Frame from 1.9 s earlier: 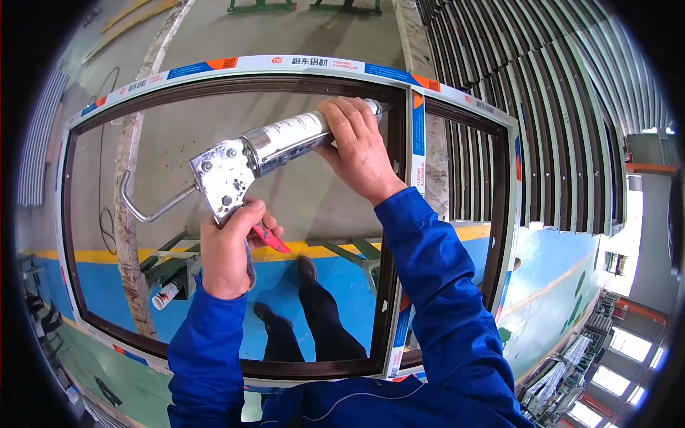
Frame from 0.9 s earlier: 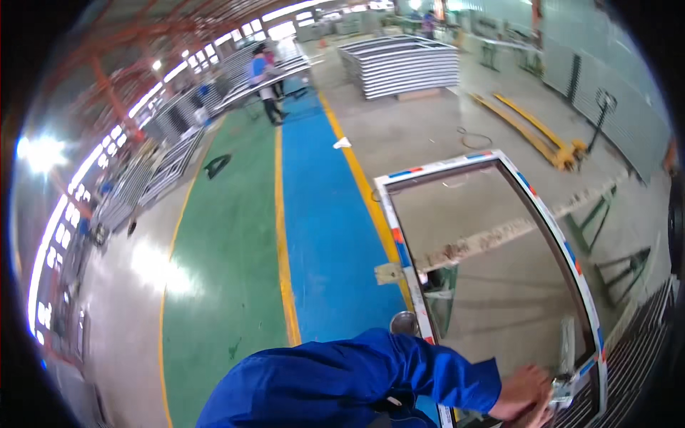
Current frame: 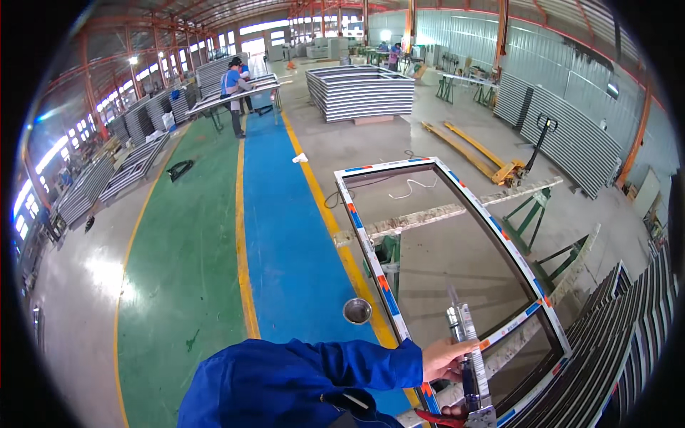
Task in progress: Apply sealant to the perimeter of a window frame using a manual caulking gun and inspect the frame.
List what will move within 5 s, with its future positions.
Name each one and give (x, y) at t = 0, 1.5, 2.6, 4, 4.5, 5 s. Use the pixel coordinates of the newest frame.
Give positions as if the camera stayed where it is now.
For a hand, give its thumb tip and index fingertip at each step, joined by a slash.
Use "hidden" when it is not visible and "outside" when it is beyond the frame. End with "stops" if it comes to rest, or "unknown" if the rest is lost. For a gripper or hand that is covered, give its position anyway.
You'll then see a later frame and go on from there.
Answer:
metal caulking gun with red trigger and sealant cartridge: (473, 374) outside (502, 424) (489, 408) stops
left hand: (476, 338)/(475, 351) (511, 422)/(514, 421) (496, 409)/(498, 411) (469, 394)/(473, 396) stops
right hand: (492, 354)/(507, 333) outside outside outside stops

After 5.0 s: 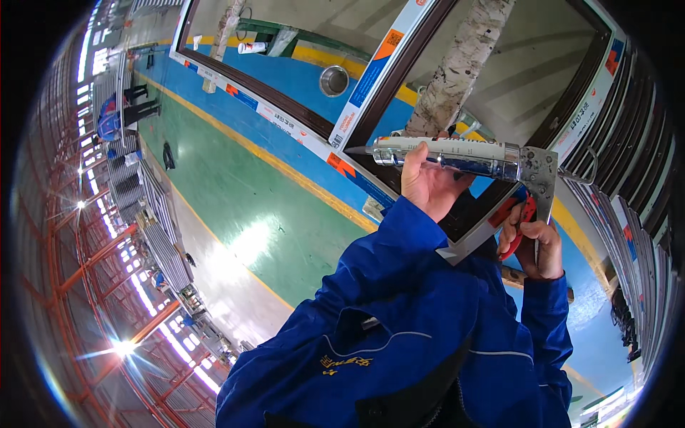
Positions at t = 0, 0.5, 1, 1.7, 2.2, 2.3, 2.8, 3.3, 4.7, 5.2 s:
metal caulking gun with red trigger and sealant cartridge: (487, 159) (489, 161) (491, 163) (488, 162) (492, 167) (495, 169) (482, 173) (458, 175) (417, 186) (475, 265)
left hand: (420, 144)/(446, 133) (423, 144)/(450, 134) (426, 146)/(454, 137) (418, 143)/(451, 134) (418, 143)/(452, 139) (419, 142)/(454, 139) (402, 138)/(439, 137) (389, 136)/(425, 139) (374, 144)/(403, 151) (414, 175)/(442, 194)
right hand: (530, 228)/(516, 220) (529, 230)/(516, 220) (528, 232)/(516, 223) (523, 233)/(512, 226) (522, 243)/(512, 233) (520, 247)/(512, 236) (503, 268)/(497, 253) (471, 288)/(469, 273) (403, 321)/(423, 277) (436, 352)/(462, 307)

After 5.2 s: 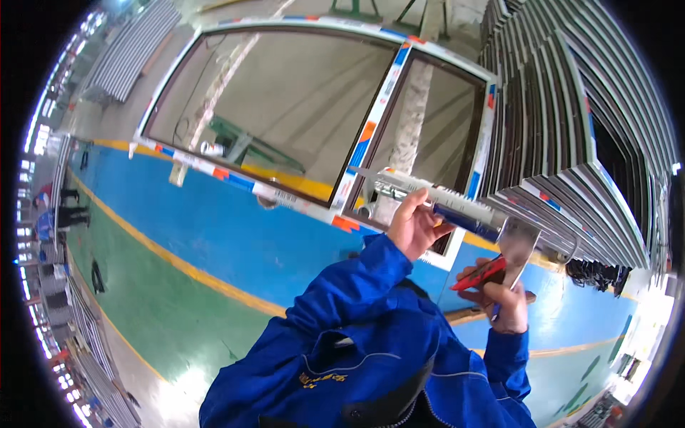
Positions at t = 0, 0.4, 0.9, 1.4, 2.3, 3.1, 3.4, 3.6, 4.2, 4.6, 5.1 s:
metal caulking gun with red trigger and sealant cartridge: (476, 217) (498, 182) (458, 125) (444, 108) (447, 104) stops
left hand: (420, 190)/(438, 196) (412, 145)/(403, 137) (387, 110)/(373, 97) (380, 110)/(366, 98) stops
right hand: (491, 287)/(482, 259) (488, 249)/(483, 219) (437, 156)/(439, 144) (424, 132)/(425, 123) (427, 128)/(423, 121) (430, 126)/(423, 121) stops

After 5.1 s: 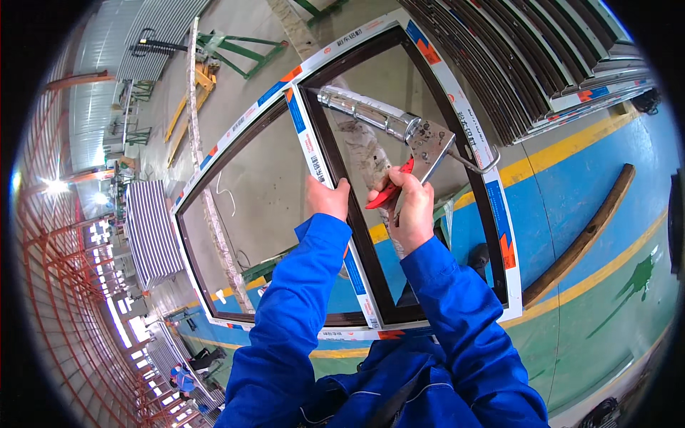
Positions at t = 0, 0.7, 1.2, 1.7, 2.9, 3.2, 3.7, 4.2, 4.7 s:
metal caulking gun with red trigger and sealant cartridge: (392, 121) (393, 119) (392, 115) (370, 102) (363, 161) (255, 229) (288, 316) (304, 281) (344, 291)
left hand: (342, 179)/(322, 180) (343, 180)/(323, 178) (344, 178)/(324, 178) (349, 179)/(329, 178) (367, 268)/(347, 208) (293, 294)/(292, 265) (267, 346)/(279, 321) (281, 310)/(301, 288) (309, 328)/(328, 308)
right hand: (399, 171)/(388, 176) (400, 167)/(389, 173) (403, 166)/(394, 174) (392, 159)/(388, 177) (374, 261)/(382, 230) (311, 310)/(291, 281) (341, 309)/(327, 300) (346, 296)/(332, 280) (392, 302)/(385, 279)

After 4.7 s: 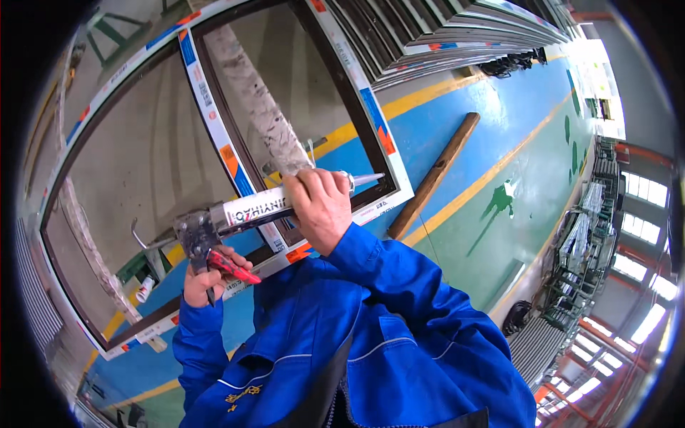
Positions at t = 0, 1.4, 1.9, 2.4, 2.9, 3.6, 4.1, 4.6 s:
metal caulking gun with red trigger and sealant cartridge: (244, 212) (277, 189) (278, 188) (277, 187) (277, 186) (277, 185) stops
left hand: (216, 276)/(228, 248) (237, 238)/(257, 216) (243, 218)/(251, 224) (244, 218)/(252, 226) (243, 215)/(251, 224) stops
right hand: (297, 210)/(290, 177) (319, 202)/(321, 175) (321, 201)/(323, 176) (321, 201)/(324, 176) (322, 199)/(323, 175) (318, 200)/(320, 173) (317, 197)/(320, 170) (315, 196)/(318, 167)

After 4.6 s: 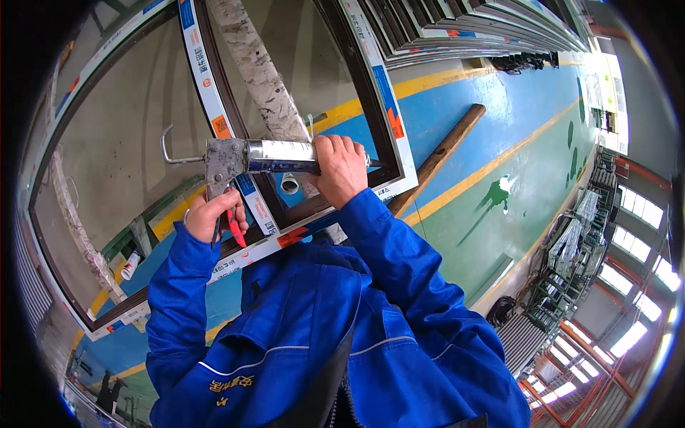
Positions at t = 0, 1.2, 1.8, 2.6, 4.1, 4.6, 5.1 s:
metal caulking gun with red trigger and sealant cartridge: (269, 156) (280, 179) (244, 123) (264, 29) stops
left hand: (231, 191)/(237, 201) (252, 282)/(255, 242) (292, 193)/(276, 166) (297, 65)/(284, 53) (292, 57)/(292, 59) stops
right hand: (312, 175)/(318, 144) (320, 188)/(325, 149) (281, 69)/(253, 59) (291, 4)/outside stops

